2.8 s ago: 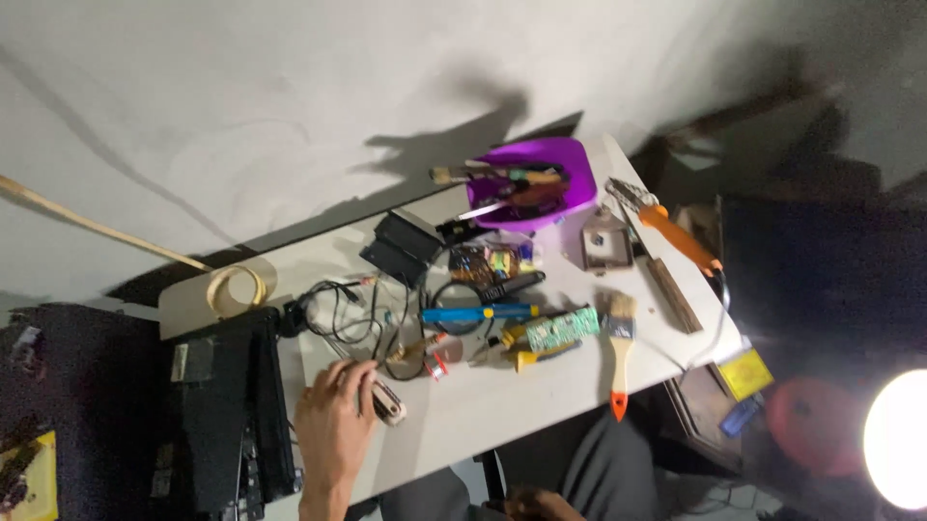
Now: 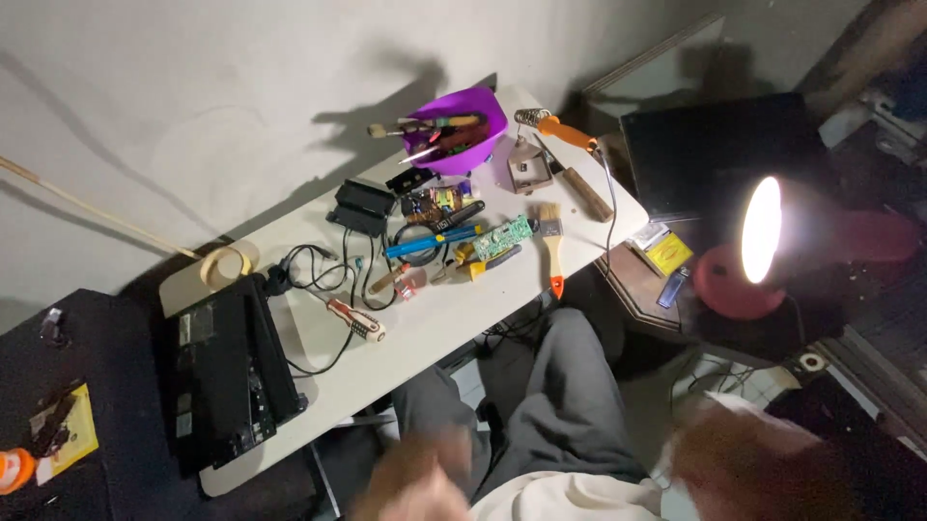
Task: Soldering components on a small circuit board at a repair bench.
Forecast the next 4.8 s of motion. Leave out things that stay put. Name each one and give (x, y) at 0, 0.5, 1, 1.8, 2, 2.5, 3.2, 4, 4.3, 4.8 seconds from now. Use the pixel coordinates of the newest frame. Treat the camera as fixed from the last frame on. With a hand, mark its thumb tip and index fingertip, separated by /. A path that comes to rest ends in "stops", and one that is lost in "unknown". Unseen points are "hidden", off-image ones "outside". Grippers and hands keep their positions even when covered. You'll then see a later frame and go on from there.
small green circuit board: (503, 239) (503, 239) (500, 243) (503, 244) (500, 244) (509, 266) (506, 280) (495, 287) stops
left hand: (461, 477)/(465, 456) (485, 259)/(481, 240) (483, 259)/(473, 241) (491, 259)/(485, 237) (485, 260)/(488, 239) (483, 274)/(491, 264) (482, 289)/(482, 263) (485, 283)/(476, 278) (482, 287)/(477, 275) (482, 291)/(475, 271)
right hand: (643, 443)/(634, 463) (554, 346)/(547, 353) (552, 365)/(542, 368) (548, 369)/(538, 376) (547, 361)/(538, 365) (537, 277)/(537, 264) (525, 289)/(528, 282) (510, 302)/(519, 296) (505, 306)/(513, 300) (503, 309)/(511, 306)

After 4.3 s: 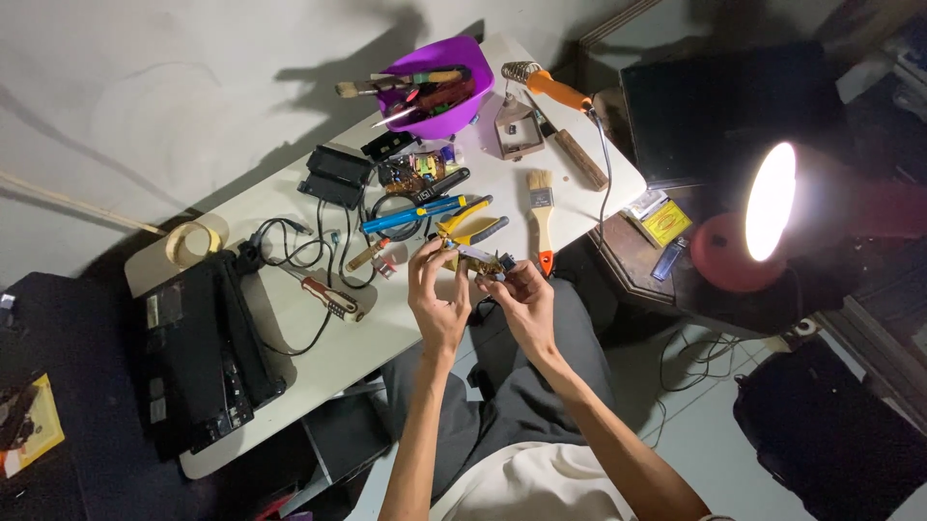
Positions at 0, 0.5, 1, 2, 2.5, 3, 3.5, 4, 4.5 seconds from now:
small green circuit board: (475, 262) (474, 266) (445, 281) (447, 288) (453, 286) (457, 287) (460, 286) (462, 291) (455, 289)
paintbrush with orange-tipped handle: (542, 216) (542, 216) (542, 218) (510, 208) stops
thin red-handled screwdriver: (384, 243) (384, 243) (384, 243) hidden hidden hidden (500, 270) (481, 284) (475, 292)
left hand: (462, 262)/(456, 250) (463, 265)/(455, 244) (435, 280)/(428, 262) (448, 283)/(429, 272) (447, 285)/(433, 270) (448, 285)/(438, 266) stops
right hand: (488, 281)/(496, 275) (486, 283)/(494, 280) (528, 266)/(548, 239) (375, 242)/(383, 239) (407, 236)/(409, 224) (416, 230)/(433, 232) (500, 268)/(490, 265) (494, 293)/(490, 283) (471, 295)/(471, 288)

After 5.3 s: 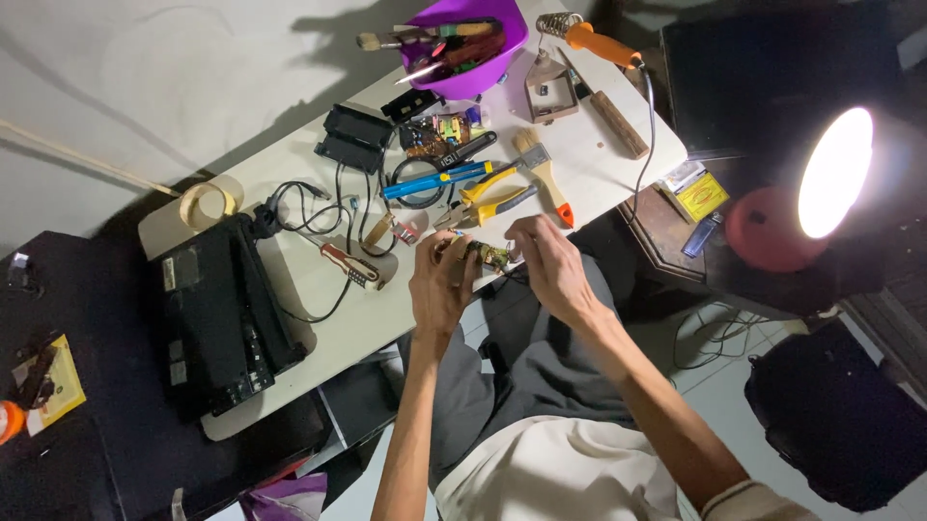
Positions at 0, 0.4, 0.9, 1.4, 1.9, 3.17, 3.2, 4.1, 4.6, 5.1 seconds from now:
small green circuit board: (487, 256) (480, 256) (477, 253) (477, 251) (477, 252) (478, 255) (478, 254) (469, 262) (476, 252) (481, 233)
thin red-handled screwdriver: (513, 249) (485, 236) (485, 238) (490, 238) (493, 239) (499, 258) (500, 258) (543, 185) (566, 152) (552, 170)
left hand: (473, 252)/(469, 238) (474, 254)/(464, 241) (475, 251)/(459, 239) (475, 252)/(458, 241) (475, 250)/(461, 244) (468, 266)/(458, 236) (468, 271)/(458, 237) (482, 280)/(457, 246) (488, 271)/(461, 240) (495, 248)/(472, 217)
right hand: (519, 236)/(508, 235) (478, 242)/(489, 240) (484, 246)/(497, 247) (488, 246)/(491, 243) (504, 247)/(501, 240) (494, 262)/(501, 261) (495, 263)/(501, 262) (558, 218)/(551, 201) (569, 167)/(570, 147) (583, 66)/(614, 25)

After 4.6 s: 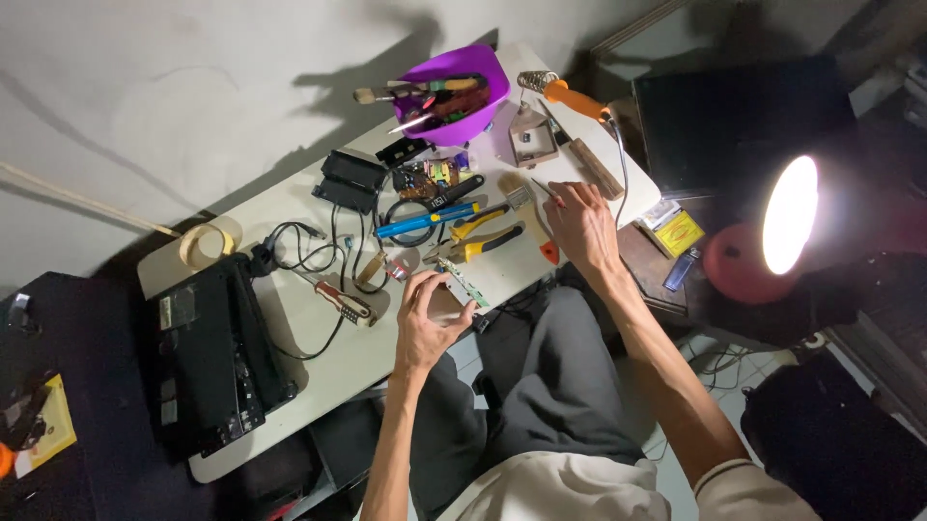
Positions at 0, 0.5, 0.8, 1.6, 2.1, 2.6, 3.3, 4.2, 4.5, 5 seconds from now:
small green circuit board: (461, 284) (465, 266) (461, 259) (467, 253) (469, 251) (474, 249) (471, 253) stops
orange soldering iron: (574, 100) (571, 105) (578, 112) (592, 296) (588, 294) stops
thin red-handled screwdriver: (546, 190) (534, 206) stops
left hand: (472, 303)/(446, 273) (478, 280)/(456, 250) (474, 280)/(453, 249) (477, 279)/(452, 245) (479, 279)/(455, 242) (484, 278)/(463, 242) (475, 259)/(450, 260) (479, 257)/(476, 264) (471, 254)/(471, 261) (466, 266)/(444, 277)
right hand: (549, 204)/(549, 185) (554, 115)/(581, 78) (570, 115)/(568, 96) (580, 292)/(583, 278) (585, 286)/(578, 272) (588, 287)/(581, 271) (587, 288)/(583, 272) (578, 287)/(574, 272) stops

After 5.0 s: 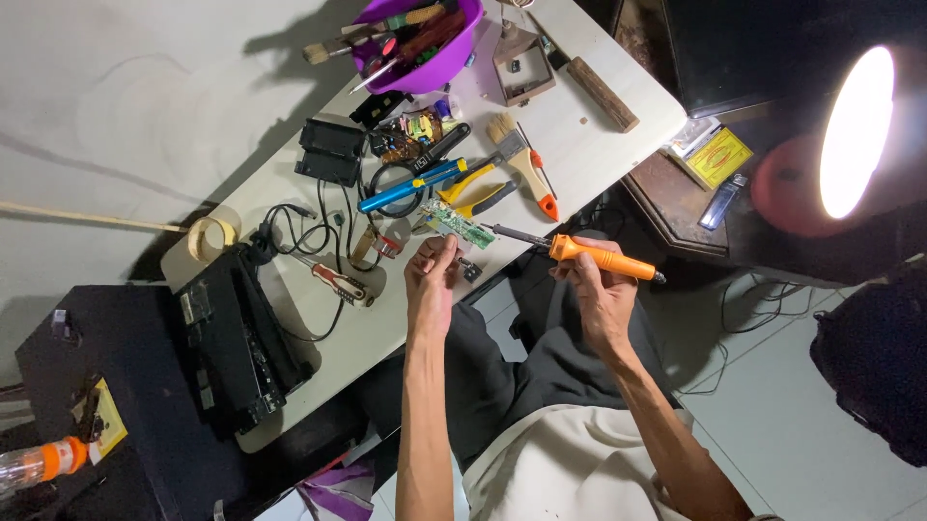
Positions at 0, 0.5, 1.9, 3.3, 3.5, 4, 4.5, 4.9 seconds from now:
left hand: (455, 240)/(438, 251) (466, 225)/(434, 237) (468, 233)/(468, 242) stops
right hand: (584, 254)/(579, 232) (585, 258)/(578, 241) (581, 263)/(574, 247) stops

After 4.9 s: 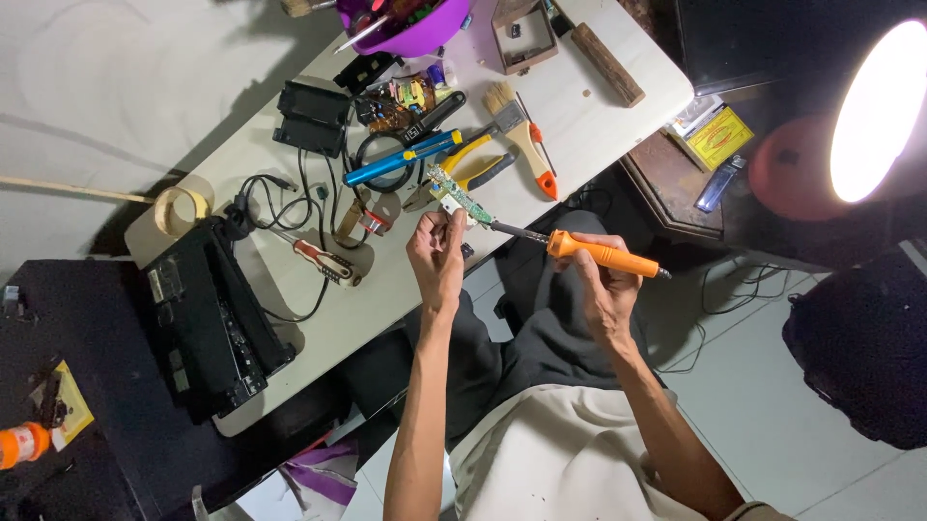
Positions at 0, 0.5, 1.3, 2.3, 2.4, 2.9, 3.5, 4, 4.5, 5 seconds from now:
orange soldering iron: (591, 252) (590, 253) (593, 253) (586, 270) (582, 274) stops
right hand: (580, 250)/(576, 229) (577, 248)/(574, 231) (580, 249)/(579, 230) (567, 263)/(571, 243) (566, 268)/(571, 250) (561, 273)/(568, 254) stops

